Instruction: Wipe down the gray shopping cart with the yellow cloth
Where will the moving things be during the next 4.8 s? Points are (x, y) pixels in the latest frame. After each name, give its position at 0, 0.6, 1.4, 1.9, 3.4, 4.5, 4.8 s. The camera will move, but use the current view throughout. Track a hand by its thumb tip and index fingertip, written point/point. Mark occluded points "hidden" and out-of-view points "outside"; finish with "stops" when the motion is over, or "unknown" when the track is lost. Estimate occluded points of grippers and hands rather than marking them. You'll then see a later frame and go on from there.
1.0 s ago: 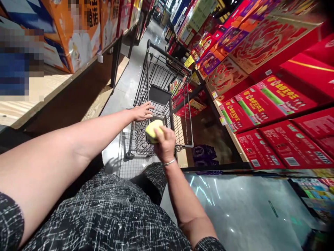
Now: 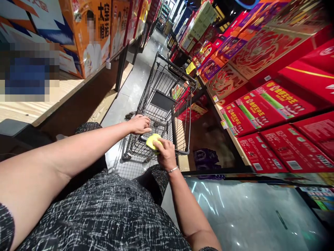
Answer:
yellow cloth: (153, 142) (143, 142) (137, 140) (126, 154) hidden (140, 137) (173, 126)
left hand: (151, 131)/(147, 134) (149, 132)/(148, 131) (137, 122)/(141, 119) (142, 122)/(144, 120) (140, 126)/(136, 126) (139, 126)/(135, 128) (135, 123)/(140, 122)
right hand: (160, 149)/(154, 143) (143, 152)/(138, 146) (133, 154)/(126, 147) (127, 163)/(121, 161) unknown

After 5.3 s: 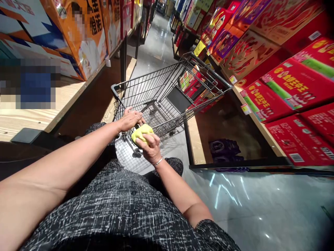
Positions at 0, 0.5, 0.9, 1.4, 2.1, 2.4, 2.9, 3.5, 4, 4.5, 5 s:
gray wire shopping cart: (165, 105) (165, 102) (167, 103) (166, 104) (166, 104) (170, 108) (174, 112) (177, 116) (180, 116) stops
yellow cloth: (142, 133) (135, 142) (156, 121) (154, 128) (170, 117) (168, 119) (139, 123) (153, 121) (140, 136) (169, 117) (147, 132)
left hand: (143, 114)/(142, 129) (142, 118)/(140, 124) (137, 121)/(141, 119) (138, 120)/(144, 112) (140, 121)/(144, 108) (135, 118)/(141, 104) (138, 114)/(139, 121) (137, 113)/(136, 117) (142, 117)/(144, 117) (141, 112)/(140, 115) (138, 110)/(138, 112)
right hand: (142, 146)/(136, 141) (136, 151)/(132, 150) (153, 132)/(149, 128) (157, 135)/(152, 130) (173, 116)/(171, 117) (172, 120)/(168, 118) (139, 135)/(132, 131) (151, 130)/(144, 125) (141, 142)/(137, 143) (167, 127)/(161, 122) (146, 141)/(142, 139)

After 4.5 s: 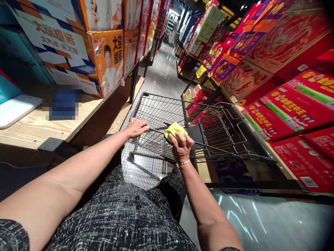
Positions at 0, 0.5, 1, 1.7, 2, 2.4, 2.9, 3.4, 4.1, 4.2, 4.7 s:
gray wire shopping cart: (185, 132) (186, 133) (183, 131) (181, 130) (179, 128) (178, 127) (177, 124) (172, 123) (172, 122) stops
yellow cloth: (175, 132) (152, 145) (170, 131) (164, 127) (153, 141) (166, 140) (157, 144) (191, 137) (168, 145) (185, 145) (177, 144)
left hand: (149, 127)/(148, 129) (146, 124)/(145, 126) (147, 132)/(153, 127) (153, 131)/(159, 129) (152, 126)/(157, 126) (153, 120)/(153, 121) (169, 128)/(172, 125) (163, 123)/(166, 119) (168, 130)/(174, 124) (167, 128)/(172, 123) (172, 135)/(183, 128)
right hand: (173, 142)/(167, 136) (151, 154)/(147, 152) (174, 137)/(170, 131) (164, 136)/(159, 130) (152, 149)/(147, 147) (167, 148)/(162, 144) (157, 151)/(153, 149) (190, 147)/(185, 139) (167, 155)/(163, 151) (184, 155)/(179, 151) (175, 153)/(171, 149)

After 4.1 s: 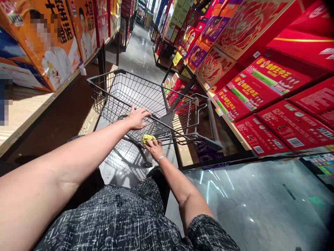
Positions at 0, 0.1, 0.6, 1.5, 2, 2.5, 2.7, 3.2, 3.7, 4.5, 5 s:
gray wire shopping cart: (148, 114) (148, 113) (146, 112) (142, 111) (140, 111) (135, 114) (137, 113) (137, 115) (136, 113) (137, 111) (142, 106)
yellow cloth: (148, 139) (164, 136) (157, 136) (182, 138) (168, 117) (195, 111) (195, 114) (186, 120) (155, 129) (188, 122) (129, 120)
left hand: (145, 123)/(151, 117) (144, 121)/(149, 115) (149, 128)/(160, 119) (147, 128)/(158, 121) (153, 142)/(156, 130) (140, 141)/(141, 139) (133, 133)/(139, 132) (127, 128)/(131, 109) (125, 123)/(130, 105) (116, 107)/(124, 102) (135, 116)/(128, 99)
right hand: (149, 148)/(144, 145) (165, 146)/(159, 143) (155, 146)/(151, 142) (186, 150)/(178, 146) (181, 128)/(168, 121) (188, 111)/(189, 110) (195, 114)/(193, 110) (189, 123)/(190, 120) (161, 133)/(154, 128) (191, 134)/(186, 123) (120, 139)/(112, 129)

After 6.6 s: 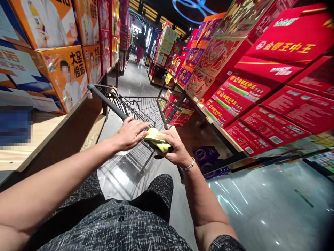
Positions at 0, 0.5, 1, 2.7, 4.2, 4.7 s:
gray wire shopping cart: (142, 120) (150, 126) (149, 124) (143, 126) stops
yellow cloth: (157, 139) (158, 134) (142, 133) (140, 123) (157, 115) (140, 141)
left hand: (147, 132)/(151, 124) (140, 141)/(140, 137) (134, 128)/(129, 121) (122, 92)/(118, 92) (130, 101)/(122, 85) (128, 100)/(124, 84)
right hand: (157, 149)/(154, 139) (162, 137)/(158, 131) (146, 136)/(141, 130) (144, 127)/(139, 123) (155, 119)/(153, 117) (140, 146)/(138, 141)

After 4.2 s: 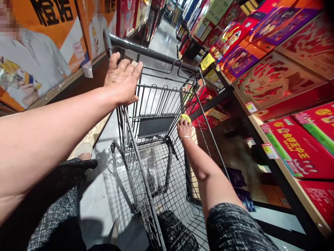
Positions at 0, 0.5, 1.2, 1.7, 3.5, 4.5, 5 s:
yellow cloth: (185, 119) (150, 148) (150, 155) (199, 121) (149, 169) (171, 165) (140, 170)
left hand: (152, 99)/(143, 60) (147, 95)/(146, 60) (146, 110)/(142, 94) (143, 102)/(143, 85) (145, 116)/(148, 116) (151, 125)/(149, 128) (151, 127)/(152, 127)
right hand: (179, 125)/(178, 120) (149, 156)/(149, 146) (155, 164)/(150, 157) (196, 130)/(193, 123) (154, 179)/(147, 174) (169, 172)/(168, 162) (138, 173)/(137, 159)

